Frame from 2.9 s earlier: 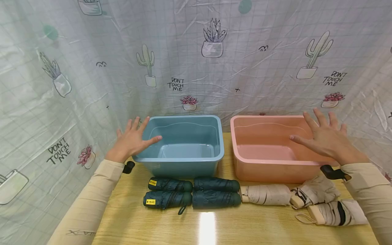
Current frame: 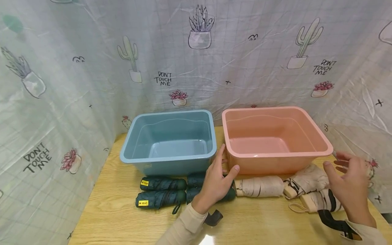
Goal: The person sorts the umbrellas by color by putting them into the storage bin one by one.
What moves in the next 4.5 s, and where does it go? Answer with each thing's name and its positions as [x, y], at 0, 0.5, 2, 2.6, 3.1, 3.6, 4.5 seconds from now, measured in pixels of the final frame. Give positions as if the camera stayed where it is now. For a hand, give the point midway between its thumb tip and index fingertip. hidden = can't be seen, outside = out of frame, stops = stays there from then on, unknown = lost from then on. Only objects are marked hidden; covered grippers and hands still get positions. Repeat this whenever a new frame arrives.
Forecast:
left hand: [230, 154] [229, 147] [227, 142] stops
right hand: [333, 158] [325, 165] [314, 171] [319, 166] [319, 164] [318, 166] [321, 169]

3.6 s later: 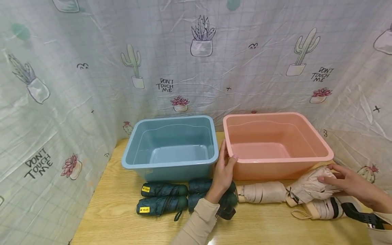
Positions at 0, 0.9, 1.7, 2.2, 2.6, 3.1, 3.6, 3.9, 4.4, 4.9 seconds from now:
loosely folded beige umbrella: [312, 186] [316, 185] [321, 181] [323, 177] [320, 167] [313, 153] [306, 137] [298, 129] [278, 126] [267, 126]
right hand: [319, 171] [322, 173] [331, 167] [332, 161] [329, 152] [326, 139] [322, 124] [313, 116] [289, 114] [272, 115]

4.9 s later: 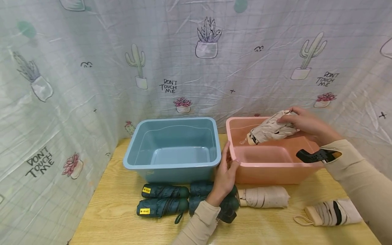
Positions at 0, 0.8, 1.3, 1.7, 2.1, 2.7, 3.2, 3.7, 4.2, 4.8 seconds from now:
loosely folded beige umbrella: [272, 129] [262, 132] [256, 136] [255, 139] [257, 141] [261, 145] [263, 149] stops
right hand: [277, 118] [264, 123] [258, 129] [257, 134] [261, 134] [272, 139] [271, 132] [283, 126] [314, 141] [314, 176]

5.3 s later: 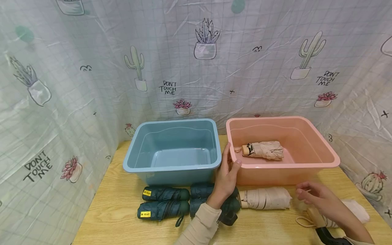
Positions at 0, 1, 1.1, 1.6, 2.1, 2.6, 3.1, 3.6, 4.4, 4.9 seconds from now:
neatly rolled beige umbrella: [265, 199] [265, 198] [265, 198] [265, 198] [265, 199] [267, 200] [268, 196] [269, 195] [273, 193] [278, 191]
right hand: [297, 191] [277, 189] [277, 189] [276, 188] [279, 194] [281, 192] [279, 189] [281, 188] [285, 185] [290, 182]

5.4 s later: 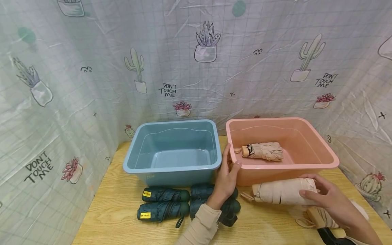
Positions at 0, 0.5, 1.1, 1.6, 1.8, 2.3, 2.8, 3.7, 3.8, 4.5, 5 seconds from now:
neatly rolled beige umbrella: [285, 192] [292, 188] [293, 182] [292, 171] [293, 164] [293, 150] [288, 137] [274, 128] [272, 129] [264, 131] [260, 133]
right hand: [299, 184] [308, 179] [310, 173] [311, 162] [312, 155] [313, 142] [307, 130] [283, 117] [280, 117] [269, 122] [266, 124]

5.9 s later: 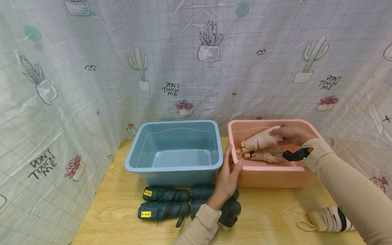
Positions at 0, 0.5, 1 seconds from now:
right hand: [268, 133] [275, 137] [280, 133]

